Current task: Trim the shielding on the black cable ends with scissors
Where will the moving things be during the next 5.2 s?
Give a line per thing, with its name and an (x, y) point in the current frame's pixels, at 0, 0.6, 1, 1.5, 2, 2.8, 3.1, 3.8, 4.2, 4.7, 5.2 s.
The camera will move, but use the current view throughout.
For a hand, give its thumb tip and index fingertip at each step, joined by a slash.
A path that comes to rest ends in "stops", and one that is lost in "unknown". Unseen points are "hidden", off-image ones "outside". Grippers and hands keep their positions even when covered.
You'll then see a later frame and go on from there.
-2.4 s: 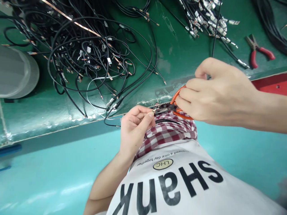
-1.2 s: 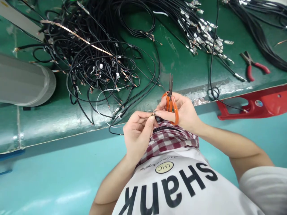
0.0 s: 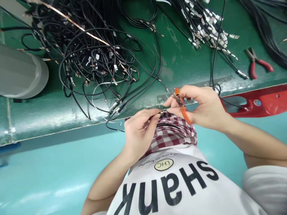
orange-handled scissors: (180, 102) (170, 113) (165, 123) (179, 103) (178, 101) (182, 102) (181, 100) (178, 99) (178, 99) (178, 99) (177, 101)
black cable with stripped end: (161, 112) (163, 117) (158, 118) (161, 115) (163, 118) (162, 114) stops
left hand: (158, 118)/(162, 114) (160, 122)/(166, 121) (156, 124)/(162, 126) (159, 118)/(161, 122) (163, 119)/(165, 125) (163, 118)/(161, 119) (164, 119)/(161, 119) (164, 119)/(161, 119) (164, 118)/(161, 120) (163, 119)/(160, 119) (162, 118)/(162, 118)
right hand: (172, 111)/(176, 108) (171, 115)/(175, 114) (172, 116)/(169, 117) (166, 122)/(171, 111) (166, 120)/(173, 108) (167, 120)/(174, 108) (165, 121)/(174, 109) (165, 119)/(173, 106) (166, 121)/(172, 107) (165, 120)/(173, 107) (166, 115)/(173, 108)

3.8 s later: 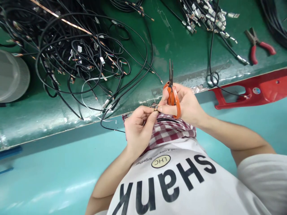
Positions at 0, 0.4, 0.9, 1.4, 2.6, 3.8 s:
orange-handled scissors: (171, 90) (171, 90) (171, 91) (170, 93) (167, 107) (168, 107)
black cable with stripped end: (156, 109) (155, 109) (155, 109) (155, 108) (148, 110) (149, 110)
left hand: (158, 114)/(156, 114) (157, 113)/(155, 115) (157, 114)/(154, 114) (156, 113)/(156, 113) (149, 115)/(152, 109) (150, 114)/(154, 112)
right hand: (158, 114)/(166, 99) (159, 115)/(166, 101) (158, 115)/(166, 100) (159, 110)/(167, 101) (167, 107)/(172, 103) (170, 106)/(177, 106)

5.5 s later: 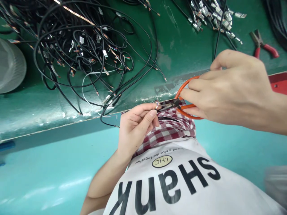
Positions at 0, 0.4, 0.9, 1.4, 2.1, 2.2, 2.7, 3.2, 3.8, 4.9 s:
orange-handled scissors: (178, 103) (179, 105) (184, 107) (176, 104) (176, 104) (176, 105) (177, 106) (178, 108) (179, 107) (174, 94)
left hand: (156, 112)/(159, 106) (158, 114)/(161, 111) (153, 110)/(156, 107) (155, 112)/(157, 109) (157, 113)/(157, 109) (157, 112)/(157, 108) (157, 114)/(158, 110) (159, 114)/(159, 112) (158, 112)/(158, 113) (156, 115)/(154, 112)
right hand: (194, 89)/(203, 100) (195, 93)/(207, 101) (197, 92)/(208, 102) (192, 91)/(199, 98) (194, 92)/(204, 100) (196, 91)/(204, 100) (202, 84)/(204, 101) (184, 98)/(195, 103) (183, 97)/(196, 105) (161, 113)/(166, 104)

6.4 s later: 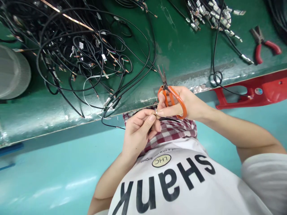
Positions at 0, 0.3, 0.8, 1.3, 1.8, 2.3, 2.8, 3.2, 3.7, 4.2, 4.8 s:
orange-handled scissors: (167, 91) (168, 90) (173, 101) (175, 100) (171, 92) (168, 91) (171, 95) (170, 98) (167, 108) stops
left hand: (155, 115)/(158, 117) (157, 116)/(159, 119) (153, 115)/(157, 116) (157, 116)/(154, 116) (159, 118)/(155, 118) (156, 119)/(156, 118) (157, 117)/(153, 116) (154, 116)/(152, 117) (154, 115)/(150, 118) (153, 116)/(149, 115) (154, 116)/(151, 115)
right hand: (160, 117)/(163, 105) (160, 117)/(164, 103) (165, 115)/(165, 107) (161, 120)/(167, 108) (159, 114)/(165, 103) (157, 111)/(163, 102) (158, 116)/(164, 104) (159, 114)/(165, 107) (167, 109)/(170, 103) (167, 111)/(175, 109) (169, 110)/(176, 108)

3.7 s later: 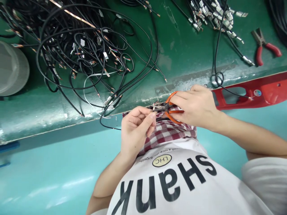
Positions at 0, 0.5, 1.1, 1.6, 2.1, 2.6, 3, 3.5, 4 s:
orange-handled scissors: (169, 107) (169, 109) (170, 109) (170, 108) (170, 108) (169, 112) (173, 120) (167, 107) (167, 108)
black cable with stripped end: (153, 110) (153, 111) (153, 111) (154, 111) (154, 111) (154, 112) (147, 109) (152, 110) (152, 109)
left hand: (156, 114)/(152, 117) (156, 116)/(152, 115) (156, 116)/(153, 115) (155, 116)/(154, 115) (156, 116)/(154, 115) (154, 116)/(153, 117) (150, 110)/(148, 115) (153, 113)/(151, 118) (153, 113)/(150, 117)
right hand: (169, 108)/(172, 103) (169, 110)/(176, 109) (171, 110)/(178, 108) (173, 107)/(179, 107) (172, 108)/(179, 107) (173, 109)/(179, 110) (172, 125)/(178, 124) (167, 111)/(173, 103) (169, 109)/(176, 106)

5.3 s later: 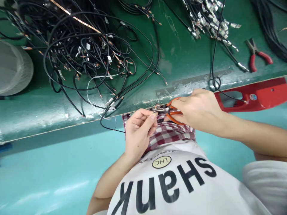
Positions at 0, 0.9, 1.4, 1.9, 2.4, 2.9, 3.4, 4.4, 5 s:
orange-handled scissors: (169, 110) (170, 111) (173, 111) (173, 92) (165, 94) (171, 111) (170, 114) (171, 112) (172, 112)
left hand: (156, 115)/(154, 118) (156, 114)/(155, 117) (154, 113)/(153, 114) (156, 116)/(152, 110) (155, 122)/(158, 109) (156, 120)/(156, 108) (157, 122)/(157, 110) stops
right hand: (169, 112)/(178, 109) (170, 113)/(178, 112) (170, 118)/(180, 115) (162, 111)/(167, 101) (156, 108)/(158, 108) (169, 117)/(177, 108) (172, 115)/(179, 113) (175, 112)/(185, 112) (176, 111)/(186, 111)

